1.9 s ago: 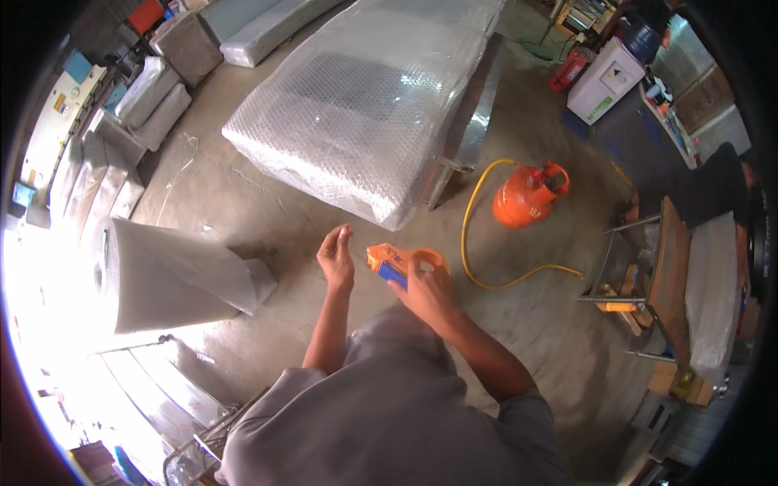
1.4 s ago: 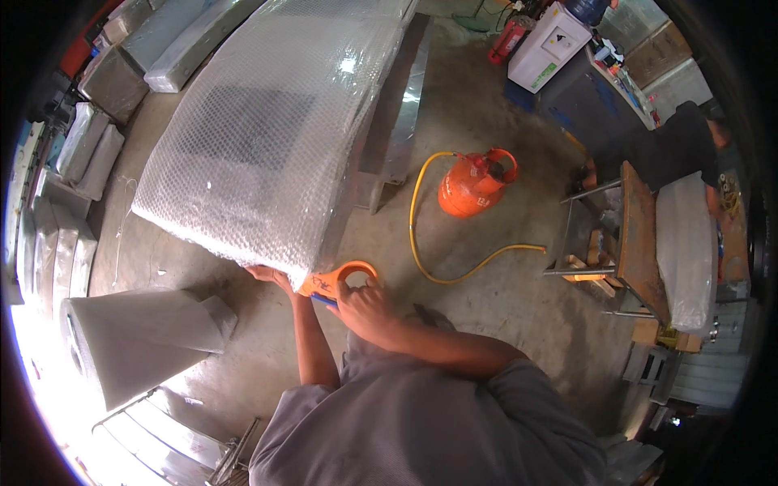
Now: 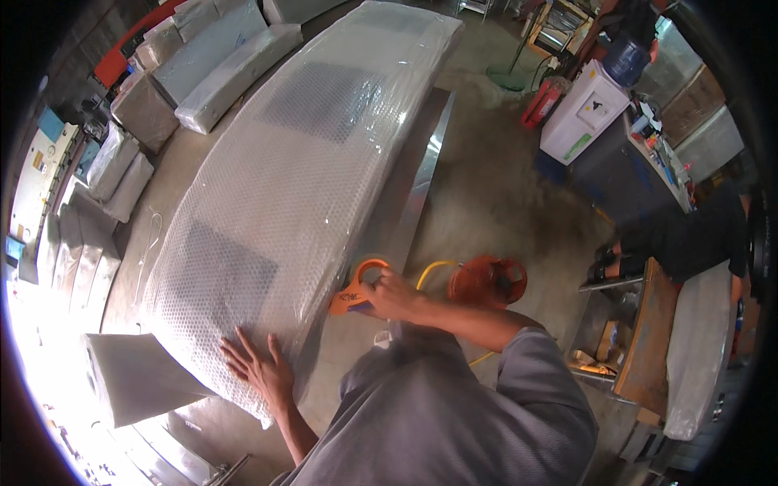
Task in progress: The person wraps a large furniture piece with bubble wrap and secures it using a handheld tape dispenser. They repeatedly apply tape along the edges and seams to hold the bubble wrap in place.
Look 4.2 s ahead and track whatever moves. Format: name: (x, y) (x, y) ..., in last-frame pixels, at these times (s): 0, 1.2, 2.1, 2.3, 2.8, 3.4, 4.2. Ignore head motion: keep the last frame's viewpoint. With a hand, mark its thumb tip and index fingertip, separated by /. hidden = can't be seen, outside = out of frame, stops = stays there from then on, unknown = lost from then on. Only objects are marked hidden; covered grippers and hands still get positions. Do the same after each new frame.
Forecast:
orange and blue tape dispenser: (359, 292) (424, 136) (452, 65) (451, 64) (469, 41) (435, 30) (441, 29)
right hand: (362, 305)/(368, 276) (424, 149)/(431, 133) (453, 73)/(456, 66) (456, 70)/(459, 63) (473, 47)/(472, 39) (443, 33)/(437, 26) (442, 31)/(438, 30)

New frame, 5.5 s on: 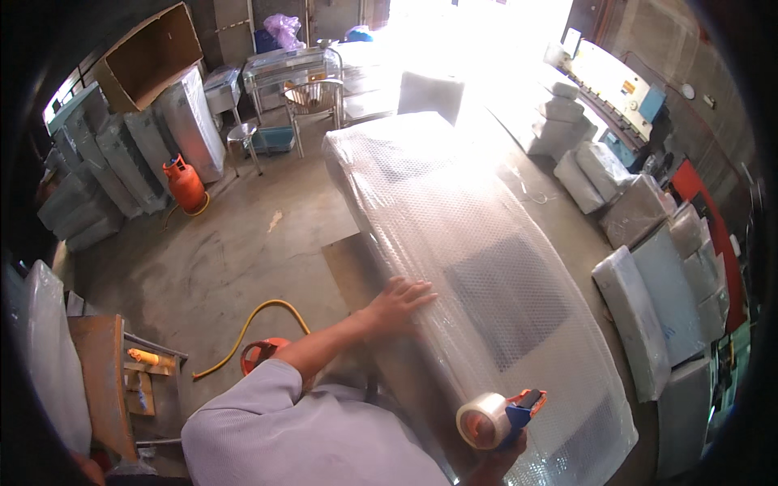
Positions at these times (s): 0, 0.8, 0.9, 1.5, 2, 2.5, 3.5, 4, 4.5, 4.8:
orange and blue tape dispenser: (504, 417) (443, 254) (437, 241) (397, 182) (361, 168) (354, 130) (354, 144) (386, 189) (411, 248) (427, 286)
left hand: (425, 333)/(432, 293) (373, 202)/(393, 201) (343, 195)/(359, 196) (332, 195)/(355, 199) (347, 147)/(357, 152) (336, 119)/(337, 123) (333, 141)/(342, 136) (347, 152)/(354, 144) (366, 192)/(376, 185) (378, 232)/(393, 224)
right hand: (523, 431)/(516, 402) (437, 265)/(446, 270) (427, 243)/(435, 250) (387, 178)/(401, 194) (353, 172)/(369, 171) (349, 127)/(360, 142) (342, 133)/(353, 147) (375, 177)/(397, 196) (403, 235)/(428, 262) (418, 274)/(444, 305)

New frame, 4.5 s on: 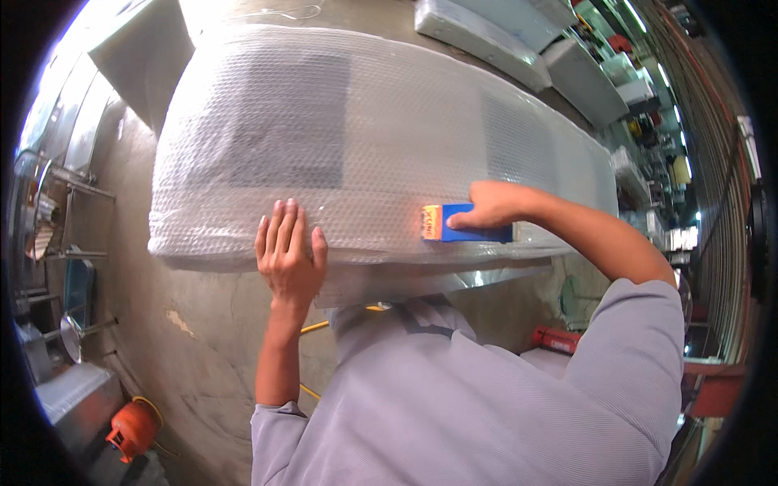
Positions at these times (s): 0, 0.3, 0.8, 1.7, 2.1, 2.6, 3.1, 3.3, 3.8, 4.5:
orange and blue tape dispenser: (463, 224) (499, 230) (577, 240) (589, 246) (618, 248) (595, 250) (580, 269) (588, 270) (552, 297) (575, 299)
left hand: (321, 231)/(313, 208) (399, 244)/(397, 219) (474, 238)/(471, 221) (530, 263)/(524, 246) (521, 241)/(508, 238) (605, 265)/(605, 251) (594, 250)/(590, 255) (587, 271)/(582, 269) (611, 238)/(608, 232) (620, 276)/(616, 267)
right hand: (452, 225)/(484, 214) (494, 235)/(517, 225) (571, 242)/(576, 235) (591, 247)/(595, 245) (620, 249)/(622, 248) (599, 251)/(595, 252) (583, 256)/(577, 263) (591, 262)/(583, 268) (558, 297)/(551, 290) (582, 300)/(571, 294)

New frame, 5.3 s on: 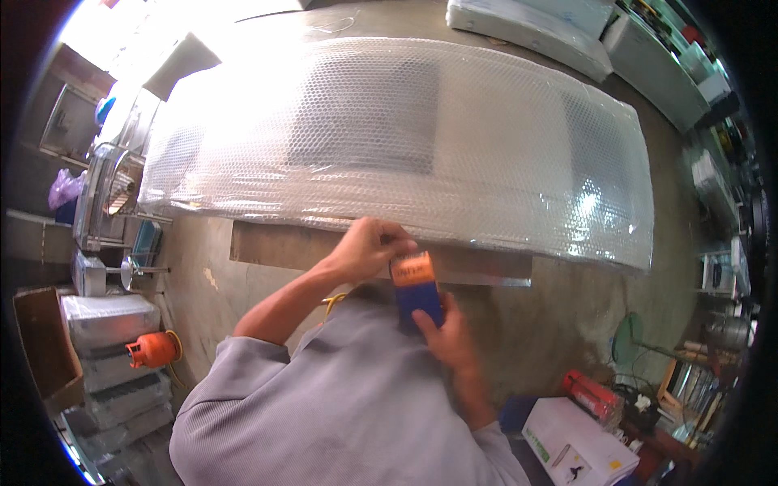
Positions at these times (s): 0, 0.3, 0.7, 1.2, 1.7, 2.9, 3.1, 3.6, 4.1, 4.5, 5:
orange and blue tape dispenser: (417, 292) (381, 272) (381, 279) (377, 282) (374, 284) (382, 263) (394, 291) (364, 253) (442, 274) (432, 276) (447, 314)
left hand: (410, 247)/(407, 249) (386, 176)/(390, 164) (363, 247)/(390, 207) (367, 235)/(388, 210) (356, 233)/(384, 213) (339, 240)/(372, 237) (342, 237)/(374, 236) (385, 209)/(413, 181) (384, 219)/(411, 186) (384, 218)/(410, 187) (373, 191)/(396, 163)
right hand: (414, 312)/(428, 293) (375, 282)/(390, 280) (375, 287)/(381, 294) (370, 289)/(378, 297) (368, 292)/(377, 294) (374, 271)/(387, 281) (386, 294)/(406, 300) (349, 270)/(368, 260) (419, 277)/(446, 279) (413, 273)/(434, 286) (437, 311)/(450, 316)

